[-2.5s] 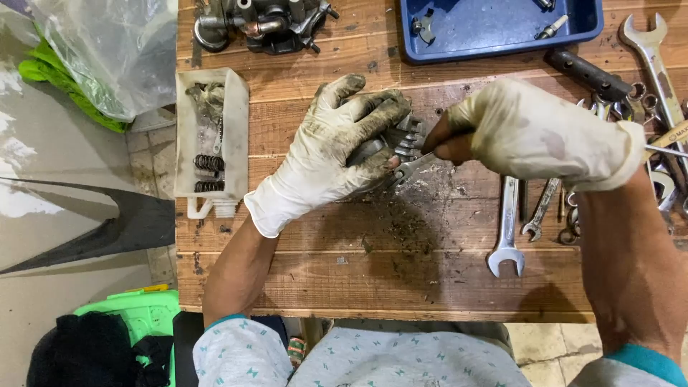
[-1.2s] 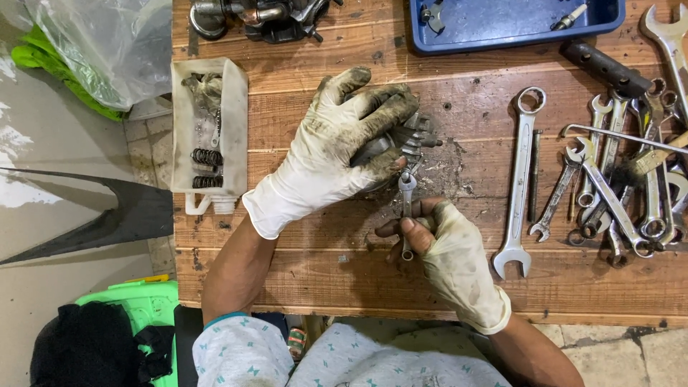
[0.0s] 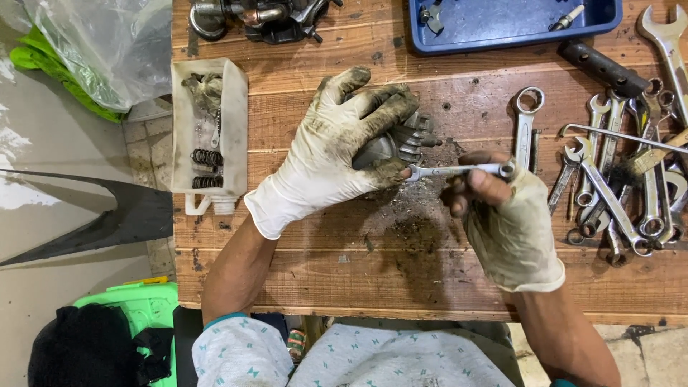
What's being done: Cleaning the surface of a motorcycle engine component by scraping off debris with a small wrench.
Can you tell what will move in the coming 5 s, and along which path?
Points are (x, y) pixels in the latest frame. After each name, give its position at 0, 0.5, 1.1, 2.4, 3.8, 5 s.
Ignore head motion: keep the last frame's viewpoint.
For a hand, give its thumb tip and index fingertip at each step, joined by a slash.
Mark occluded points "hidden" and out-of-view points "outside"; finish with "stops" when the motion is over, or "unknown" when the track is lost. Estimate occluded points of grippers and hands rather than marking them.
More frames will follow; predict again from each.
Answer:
small silver combination wrench: (460, 170) (432, 133) (469, 199) (420, 209) (476, 141) (424, 206)
left hand: (409, 176)/(411, 107) (399, 156)/(409, 107) (395, 155)/(409, 107) (415, 174)/(409, 101) (408, 157)/(410, 104) (408, 168)/(409, 104)
right hand: (473, 175)/(472, 160) (440, 105)/(442, 114) (481, 209)/(482, 196) (423, 223)/(421, 206) (504, 123)/(493, 124) (433, 232)/(430, 203)

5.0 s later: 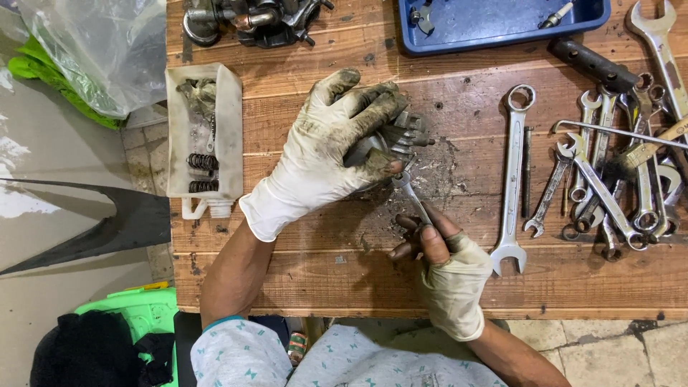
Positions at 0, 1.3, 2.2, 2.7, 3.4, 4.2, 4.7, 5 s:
small silver combination wrench: (417, 204) (456, 191) (420, 207) (432, 135) (460, 193) (420, 208) (450, 176) (446, 120)
right hand: (426, 230)/(424, 201) (480, 202)/(481, 192) (428, 230)/(426, 213) (443, 109)/(449, 113) (485, 200)/(485, 191) (428, 234)/(427, 211) (454, 175)/(447, 169) (468, 88)/(465, 105)

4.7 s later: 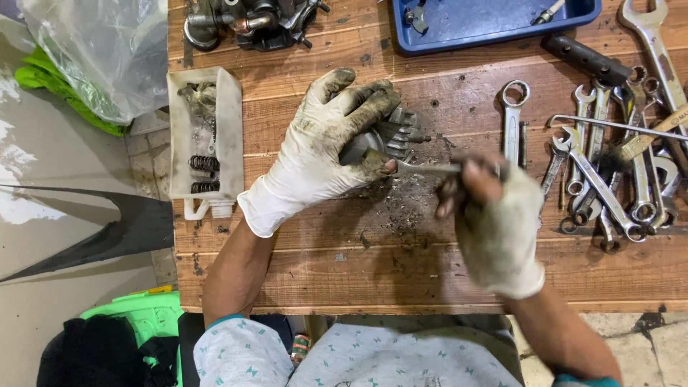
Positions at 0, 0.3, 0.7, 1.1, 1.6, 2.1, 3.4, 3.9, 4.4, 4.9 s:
small silver combination wrench: (445, 170) (440, 114) (454, 189) (439, 196) (408, 204) (438, 187) (440, 195) (422, 205) (403, 206) (424, 133)
right hand: (449, 169)/(442, 163) (460, 83)/(457, 99) (481, 200)/(477, 190) (460, 209)/(455, 199) (409, 232)/(413, 202) (455, 197)/(448, 187) (458, 211)/(458, 197) (431, 228)/(431, 206) (402, 222)/(403, 203) (430, 104)/(423, 117)

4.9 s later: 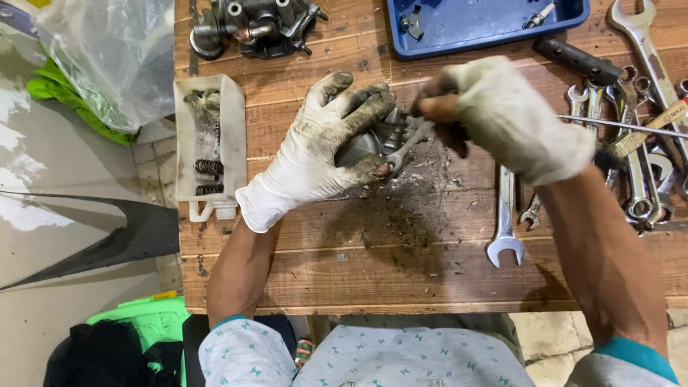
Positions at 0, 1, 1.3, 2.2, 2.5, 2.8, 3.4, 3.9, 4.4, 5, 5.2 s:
small silver combination wrench: (419, 133) (408, 205) (420, 198) (445, 187) (432, 196) (407, 200) (427, 139) (457, 185) (423, 199) (422, 196) (436, 164)
right hand: (424, 105)/(419, 117) (412, 230)/(413, 200) (428, 215)/(425, 189) (470, 196)/(462, 188) (450, 212)/(446, 198) (408, 233)/(419, 203) (436, 104)/(427, 111) (485, 187)/(471, 185) (441, 219)/(437, 197) (425, 210)/(428, 183) (462, 157)/(442, 160)

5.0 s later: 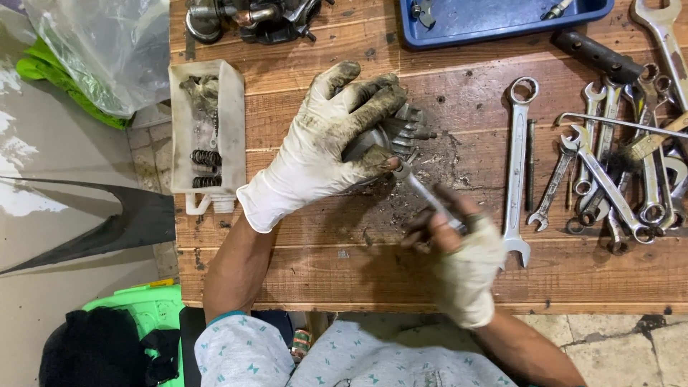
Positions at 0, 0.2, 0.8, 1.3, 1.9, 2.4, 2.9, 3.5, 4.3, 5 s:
small silver combination wrench: (430, 197) (447, 164) (464, 169) (434, 200) (440, 194) (445, 130) (442, 198) (408, 203) (486, 169) (438, 201)
right hand: (433, 211)/(437, 183) (474, 157)/(453, 160) (483, 181)/(465, 159) (450, 220)/(446, 192) (448, 205)/(443, 178) (463, 95)/(450, 121) (462, 220)/(458, 190) (406, 228)/(400, 203) (517, 156)/(509, 161) (452, 222)/(449, 203)

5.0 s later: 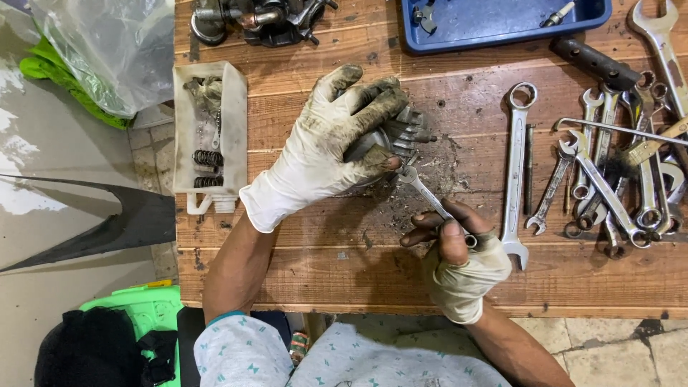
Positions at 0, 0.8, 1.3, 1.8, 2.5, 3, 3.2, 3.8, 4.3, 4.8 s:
small silver combination wrench: (435, 202) (430, 200) (451, 130) (442, 203) (405, 209) (444, 150) (438, 134) (452, 199) (427, 206) (404, 208)
right hand: (449, 223)/(446, 204) (447, 218)/(436, 196) (475, 102)/(463, 108) (459, 225)/(457, 199) (403, 229)/(396, 208) (473, 130)/(454, 141) (466, 97)/(458, 121) (474, 215)/(468, 199) (433, 233)/(438, 204) (391, 237)/(413, 198)

